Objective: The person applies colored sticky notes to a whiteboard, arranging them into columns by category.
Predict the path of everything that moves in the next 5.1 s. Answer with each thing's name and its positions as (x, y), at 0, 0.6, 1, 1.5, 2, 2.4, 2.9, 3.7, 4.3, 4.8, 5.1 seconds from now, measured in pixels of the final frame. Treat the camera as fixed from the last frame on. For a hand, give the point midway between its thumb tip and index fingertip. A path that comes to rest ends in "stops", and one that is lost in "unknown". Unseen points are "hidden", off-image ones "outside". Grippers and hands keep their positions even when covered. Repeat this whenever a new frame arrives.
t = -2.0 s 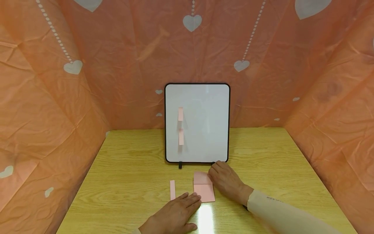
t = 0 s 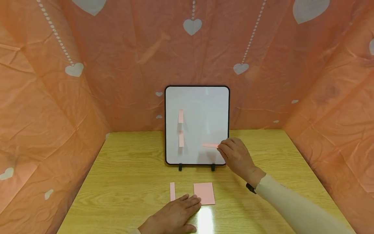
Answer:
pink square sticky note: (211, 146) (209, 119) (205, 115) (205, 115) (205, 116) stops
right hand: (216, 148) (214, 121) (210, 117) (210, 117) (210, 118) (209, 119) (209, 120) (208, 123) (208, 122) (208, 121) (208, 119)

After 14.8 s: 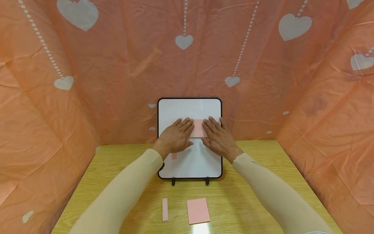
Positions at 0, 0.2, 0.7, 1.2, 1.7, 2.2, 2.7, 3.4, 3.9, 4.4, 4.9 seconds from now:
right hand: (200, 131) (202, 133) (203, 137) (203, 139) (204, 143) (205, 156) (206, 173) (202, 192) (200, 202) (199, 207) (197, 217)

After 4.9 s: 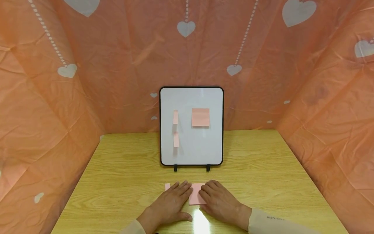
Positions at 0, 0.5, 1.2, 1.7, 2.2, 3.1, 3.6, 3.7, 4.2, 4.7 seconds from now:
right hand: (198, 202) (200, 203) (201, 200) (201, 199) (201, 199) (202, 195) (202, 195) (202, 194) (201, 195) (200, 191)

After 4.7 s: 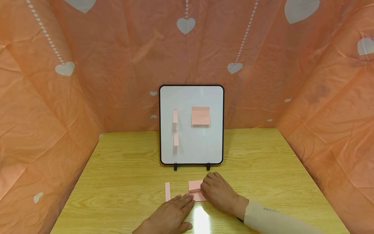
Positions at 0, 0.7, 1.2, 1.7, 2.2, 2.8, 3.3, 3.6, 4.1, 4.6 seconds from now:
pink square sticky note: (197, 187) (198, 182) (198, 178) (199, 175) (203, 141) (201, 135) (200, 133) (200, 134) stops
right hand: (201, 190) (201, 177) (201, 174) (203, 169) (206, 145) (205, 136) (203, 135) (203, 136) (203, 139) (202, 141)

